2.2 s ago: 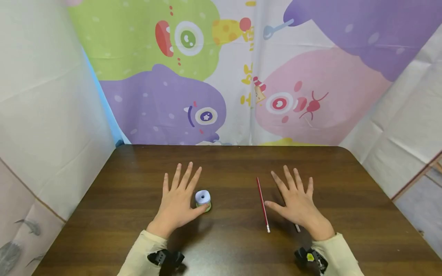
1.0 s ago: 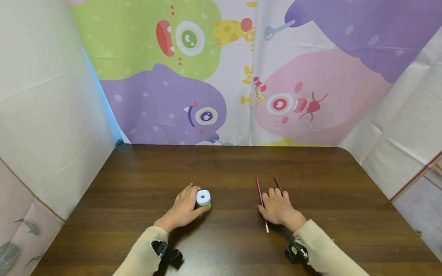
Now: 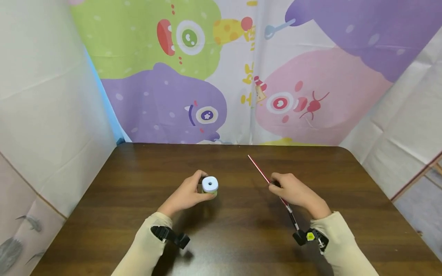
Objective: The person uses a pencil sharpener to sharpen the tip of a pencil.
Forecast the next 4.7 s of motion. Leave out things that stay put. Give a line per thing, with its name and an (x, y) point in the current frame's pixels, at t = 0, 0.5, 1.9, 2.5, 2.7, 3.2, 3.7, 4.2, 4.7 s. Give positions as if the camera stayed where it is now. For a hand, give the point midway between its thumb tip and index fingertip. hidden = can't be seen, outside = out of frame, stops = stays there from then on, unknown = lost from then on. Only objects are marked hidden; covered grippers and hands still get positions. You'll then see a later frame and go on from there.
green and pale blue pencil sharpener: (210, 186) (218, 179) (214, 183) (217, 181) (219, 182) (219, 182) (218, 183) (213, 182) (210, 179)
red striped pencil: (270, 183) (271, 175) (259, 183) (261, 180) (264, 180) (264, 181) (260, 182) (253, 187) (250, 182)
left hand: (211, 186) (219, 180) (218, 183) (219, 181) (220, 181) (221, 181) (220, 181) (214, 179) (212, 177)
right hand: (266, 184) (270, 179) (260, 181) (262, 178) (266, 179) (266, 180) (259, 179) (252, 184) (249, 183)

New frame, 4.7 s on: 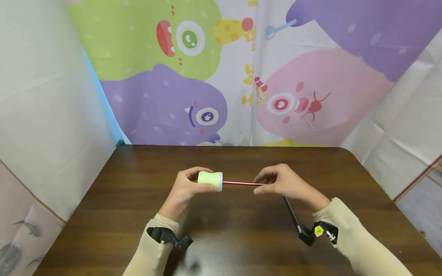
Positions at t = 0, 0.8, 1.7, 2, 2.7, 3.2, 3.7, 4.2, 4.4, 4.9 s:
right hand: (250, 185) (259, 187) (251, 175) (249, 182) (251, 173) (252, 188) (248, 181) (251, 181) (251, 184) (247, 184)

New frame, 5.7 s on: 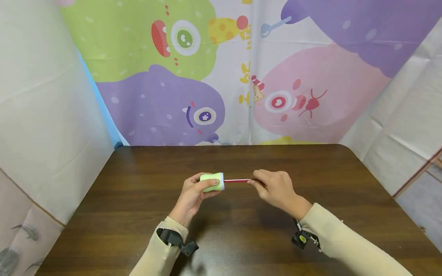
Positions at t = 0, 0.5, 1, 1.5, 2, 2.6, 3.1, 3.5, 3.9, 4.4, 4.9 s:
red striped pencil: (253, 180) (254, 186) (253, 176) (252, 183) (254, 185) (254, 179) (255, 189) (253, 181) (254, 181) (253, 186) (252, 180)
right hand: (247, 179) (252, 181) (248, 174) (247, 184) (248, 182) (249, 175) (254, 185) (251, 179) (253, 179) (253, 181) (251, 175)

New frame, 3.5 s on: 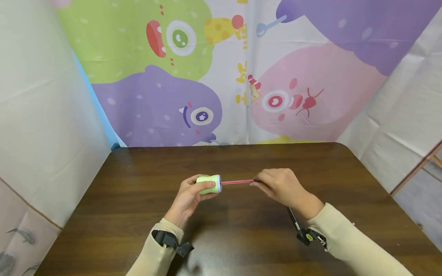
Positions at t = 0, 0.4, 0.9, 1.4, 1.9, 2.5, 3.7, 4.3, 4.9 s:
red striped pencil: (250, 181) (251, 181) (251, 185) (249, 180) (248, 191) (251, 177) (251, 177) (251, 185) (251, 179)

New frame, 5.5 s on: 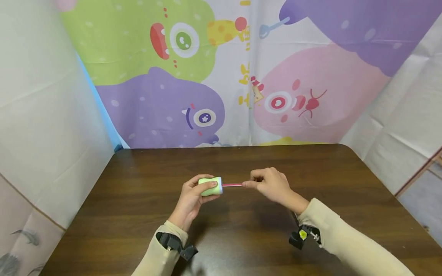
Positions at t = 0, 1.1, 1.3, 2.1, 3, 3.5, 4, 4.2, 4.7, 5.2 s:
right hand: (245, 183) (248, 179) (249, 183) (252, 176) (250, 185) (254, 181) stops

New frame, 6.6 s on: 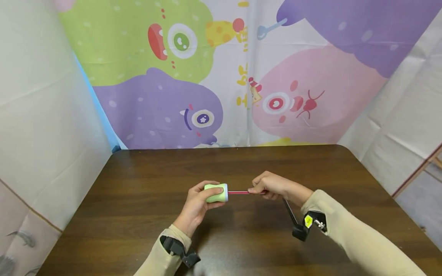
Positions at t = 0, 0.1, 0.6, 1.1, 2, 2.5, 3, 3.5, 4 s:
red striped pencil: (256, 192) (256, 190) (251, 185) (251, 190) (253, 185) (251, 187) (250, 185) (251, 184) (256, 189)

